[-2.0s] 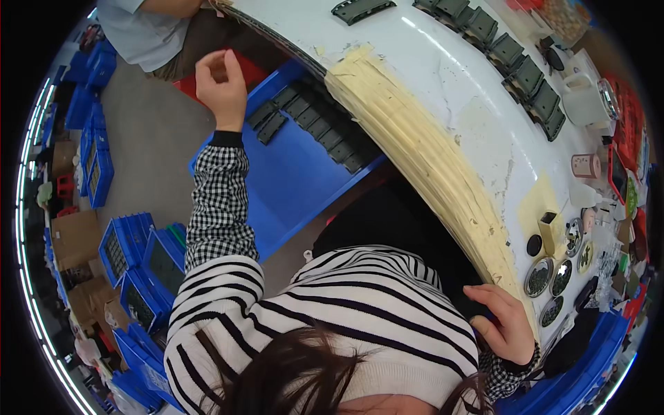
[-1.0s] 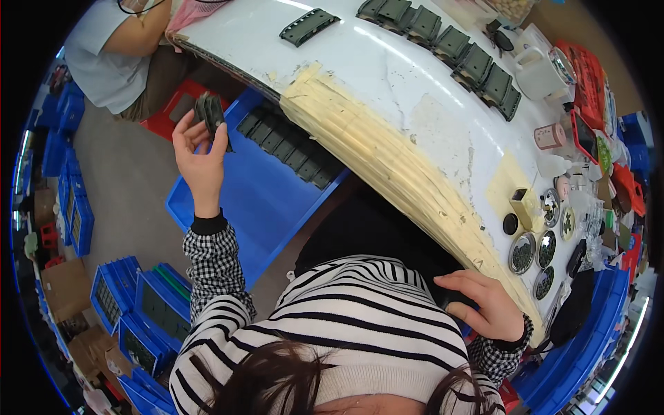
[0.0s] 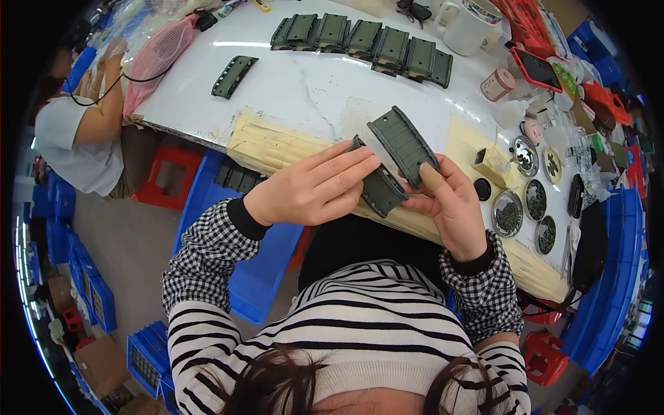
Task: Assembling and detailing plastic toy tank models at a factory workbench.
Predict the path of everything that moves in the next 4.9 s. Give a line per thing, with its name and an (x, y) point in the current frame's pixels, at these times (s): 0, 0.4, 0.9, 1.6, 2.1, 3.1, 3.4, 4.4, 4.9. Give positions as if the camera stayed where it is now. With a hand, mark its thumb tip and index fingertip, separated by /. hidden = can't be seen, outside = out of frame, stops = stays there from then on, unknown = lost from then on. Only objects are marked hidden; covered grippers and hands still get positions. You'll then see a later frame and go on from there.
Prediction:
green camouflage toy tank hull: (404, 145) (455, 164) (467, 178) (469, 253) (478, 214) (444, 176) (445, 178) (455, 187) (468, 223)
green camouflage toy tank hull: (378, 183) (388, 58) (395, 46) (400, 48) stops
metal tweezers: (564, 252) (564, 252) (564, 252) (564, 252) (564, 252) (575, 265) (527, 238) (524, 226) (528, 230)
left hand: (350, 187)/(349, 184) (357, 51)/(353, 46) (371, 31)/(385, 32) (467, 261)/(476, 238) (459, 204)/(459, 181) (441, 169)/(442, 156) (438, 177)/(436, 159) (436, 173)/(441, 173) (466, 197)/(470, 219)
right hand: (428, 166)/(415, 160) (473, 193)/(460, 181) (487, 203)/(474, 191) (486, 263)/(483, 248) (478, 241)/(475, 222) (565, 251)/(566, 250) (515, 224)/(516, 220) (510, 214)/(512, 212) (520, 225)/(510, 218)

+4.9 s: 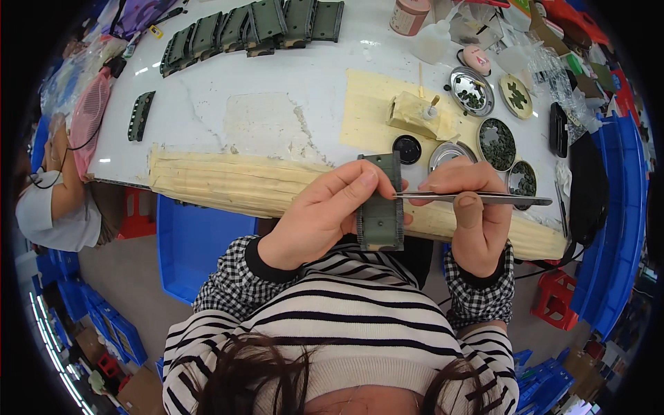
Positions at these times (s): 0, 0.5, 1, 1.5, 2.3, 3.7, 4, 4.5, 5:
green camouflage toy tank hull: (380, 203) (382, 213) (376, 193) (372, 194) (372, 194) (323, 162) (328, 164) stops
metal tweezers: (473, 197) (454, 189) (440, 232) (441, 232) (442, 231) (476, 206) (453, 214) (452, 211) (447, 215)
left hand: (368, 171)/(385, 196) (368, 173)/(378, 206) (359, 160)/(374, 189) (358, 163)/(373, 191) (361, 167)/(373, 193) (325, 152)/(332, 131) (328, 154)/(337, 132) (331, 154)/(339, 134) (332, 154)/(340, 137)
right hand: (452, 195)/(437, 187) (435, 185)/(416, 184) (395, 227)/(404, 198) unknown

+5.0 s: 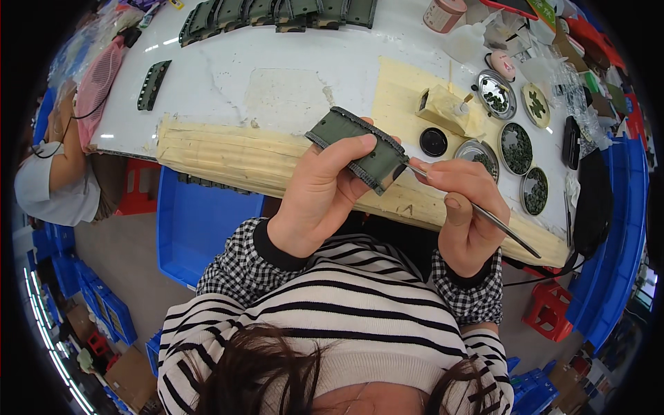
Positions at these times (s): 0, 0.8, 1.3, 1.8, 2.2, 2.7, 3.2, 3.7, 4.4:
green camouflage toy tank hull: (357, 149) (359, 152) (362, 152) (365, 154) (365, 157) (368, 156) (353, 104) (360, 79) (393, 129)
metal tweezers: (474, 210) (467, 228) (468, 233) (469, 233) (472, 234) (470, 239) (539, 222) (522, 223) (488, 238)
left hand: (364, 137)/(370, 122) (364, 142)/(373, 122) (369, 142)/(379, 123) (372, 142)/(381, 124) (371, 146)/(381, 126) (371, 145)/(382, 128) (324, 81)/(359, 70) (303, 64)/(382, 78) (378, 130)/(382, 60)
right hand: (431, 191)/(432, 176) (424, 217)/(430, 188) (424, 221)/(433, 193) (428, 221)/(432, 197) (429, 225)/(433, 198) (424, 229)/(433, 203) (553, 246)/(528, 190) (510, 208)/(506, 187) (450, 218)/(462, 190)

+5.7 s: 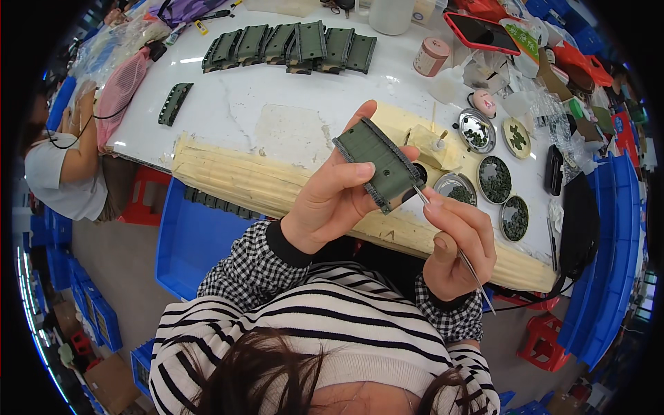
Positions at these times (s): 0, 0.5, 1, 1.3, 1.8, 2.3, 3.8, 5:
green camouflage toy tank hull: (379, 165) (378, 166) (355, 170) (362, 182) (370, 192) (372, 198) (394, 226) (359, 175)
metal tweezers: (455, 249) (454, 250) (495, 220) (481, 215) (480, 211) (480, 209) (433, 271) (468, 220)
left hand: (367, 164)/(372, 107) (366, 167)/(373, 107) (352, 172)/(355, 119) (360, 184)/(362, 133) (370, 183)/(369, 139) (361, 166)/(373, 177) (389, 185)/(399, 207) (349, 166)/(343, 133)
right hand: (427, 226)/(427, 206) (430, 227)/(428, 207) (474, 204)/(474, 192) (456, 203)/(458, 197) (456, 200)/(456, 194) (460, 195)/(460, 192) (402, 245)/(406, 218) (448, 207)/(431, 200)

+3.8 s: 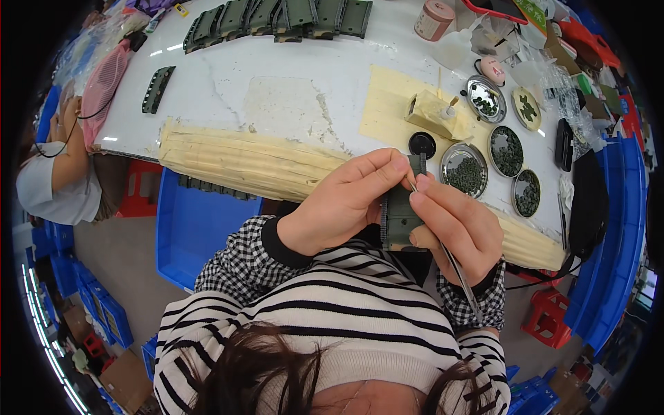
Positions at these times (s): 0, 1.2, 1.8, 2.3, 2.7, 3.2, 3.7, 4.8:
green camouflage toy tank hull: (403, 203) (360, 147) (367, 143) (369, 143) (372, 141) (376, 137) (362, 111) (382, 146)
metal tweezers: (448, 254) (485, 197) (463, 225) (455, 238) (453, 250) (483, 259) (468, 257) (468, 256)
left hand: (396, 157)/(408, 182) (349, 137)/(340, 101) (355, 136)/(346, 99) (356, 136)/(348, 95) unknown
right hand: (413, 224)/(417, 194) (463, 182)/(443, 174) (424, 204)/(418, 187) (413, 213)/(413, 193) (407, 228)/(410, 202) (465, 269)/(456, 214) (446, 260)/(444, 211) (424, 245)/(441, 204)

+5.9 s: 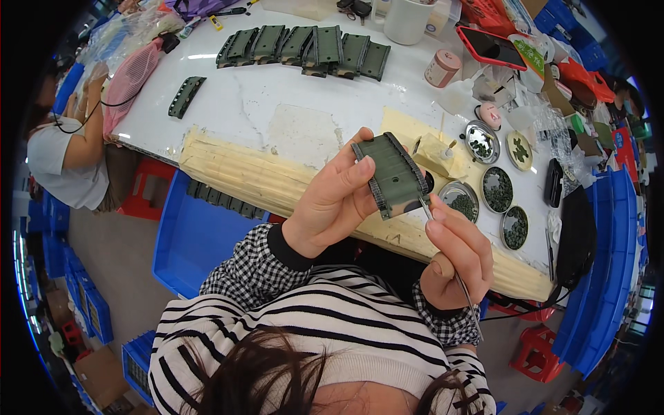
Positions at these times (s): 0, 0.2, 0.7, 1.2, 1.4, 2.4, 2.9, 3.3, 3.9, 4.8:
green camouflage toy tank hull: (391, 174) (391, 174) (389, 175) (395, 177) (405, 198) (391, 216) (393, 215) (388, 213) (391, 218) (397, 213)
metal tweezers: (452, 269) (450, 270) (445, 269) (498, 254) (461, 244) (498, 189) (513, 219) (471, 245) (426, 278) (434, 253)
left hand: (364, 157)/(381, 132) (360, 155)/(381, 132) (359, 154)/(376, 135) (358, 155)/(377, 145) (374, 176)/(379, 155) (392, 230)/(404, 191) (390, 232)/(404, 195) (398, 213)/(408, 185) (395, 200)/(392, 224) (395, 228)/(396, 164)
right hand: (416, 249)/(429, 223) (413, 251)/(424, 222) (404, 254)/(420, 220) (480, 260)/(477, 212) (396, 232)/(451, 224) (492, 186)/(494, 181) (491, 204)/(494, 195) (434, 213)/(441, 194) (413, 232)/(410, 211) (434, 215)/(436, 193)

